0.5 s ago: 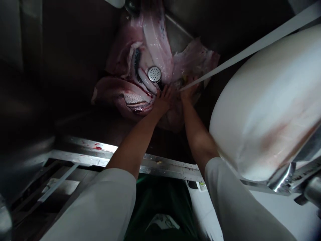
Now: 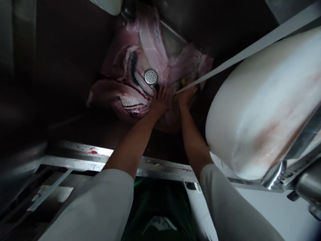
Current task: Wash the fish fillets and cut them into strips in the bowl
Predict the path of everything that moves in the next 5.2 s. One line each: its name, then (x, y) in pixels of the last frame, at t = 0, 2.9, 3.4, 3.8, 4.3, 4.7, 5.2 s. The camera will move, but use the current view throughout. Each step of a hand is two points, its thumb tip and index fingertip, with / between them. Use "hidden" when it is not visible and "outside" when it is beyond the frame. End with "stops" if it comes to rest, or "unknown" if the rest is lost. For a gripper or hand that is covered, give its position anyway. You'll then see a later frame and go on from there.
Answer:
yellow sponge: (184, 82) (177, 115) (177, 108) (177, 103) (169, 99) (167, 104) (168, 105)
broad pink fish fillet: (171, 110) (193, 88) stops
long pink fish fillet: (118, 90) (165, 78) (164, 92) (165, 98) (162, 99) (161, 97) (162, 95)
left hand: (169, 102)/(170, 89) (157, 64)/(152, 52) (162, 85)/(165, 81) (161, 87)/(164, 85) (158, 98)/(153, 96) unknown
right hand: (179, 89)/(177, 83) (182, 108)/(182, 101) (162, 98)/(156, 94) (174, 105)/(171, 98) (170, 105)/(167, 96) (169, 109)/(165, 103) (170, 101)/(169, 93)

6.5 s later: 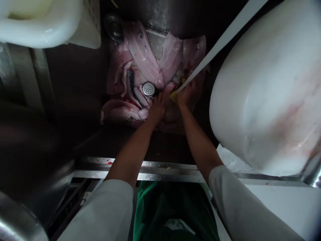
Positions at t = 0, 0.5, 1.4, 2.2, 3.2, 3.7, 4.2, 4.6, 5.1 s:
yellow sponge: (176, 93) (171, 107) (174, 94) (174, 117) (175, 115) (175, 99) (179, 103) (180, 120) (177, 123)
long pink fish fillet: (168, 97) (167, 97) (167, 95) (167, 97) (166, 100) (168, 90) (172, 79) (175, 67) (175, 67)
left hand: (163, 104)/(165, 93) (164, 104)/(166, 92) (168, 91)/(168, 85) (169, 92)/(167, 85) unknown
right hand: (182, 82)/(182, 79) (172, 105)/(169, 98) (176, 95)/(177, 87) (169, 109)/(166, 102) (175, 112)/(171, 104) (174, 97)/(173, 89) (184, 98)/(182, 90) (185, 115)/(182, 108) (182, 117)/(178, 111)

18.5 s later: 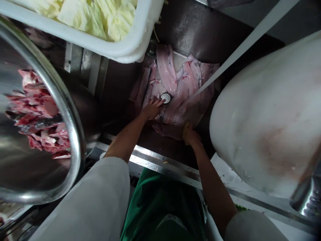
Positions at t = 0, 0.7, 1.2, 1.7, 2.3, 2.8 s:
yellow sponge: (186, 131) (186, 116) hidden hidden (184, 125) (183, 130)
narrow pale fish fillet: hidden (152, 114) (161, 110) (173, 105) (166, 102) (166, 102)
pink fish fillet: (170, 131) (170, 131) (170, 131) (170, 131) (176, 124) (172, 122)
left hand: (158, 111)/(165, 108) (162, 108)/(154, 107) unknown
right hand: (184, 137)/(191, 122) (184, 119)/(191, 110) unknown

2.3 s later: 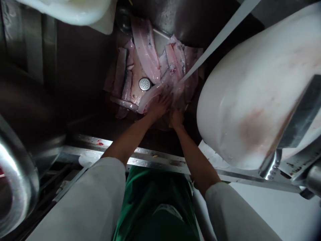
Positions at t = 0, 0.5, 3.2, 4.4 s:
yellow sponge: (171, 116) (171, 121) (178, 117) (168, 112)
pink fish fillet: (164, 115) (159, 113) (166, 95) (159, 101)
left hand: (169, 108)/(173, 101) (167, 108)/(170, 101) (168, 101)/(163, 102) (165, 104)/(167, 93)
right hand: (171, 112)/(173, 109) (171, 111)/(173, 109) (181, 105)/(181, 105) (167, 101)/(167, 96)

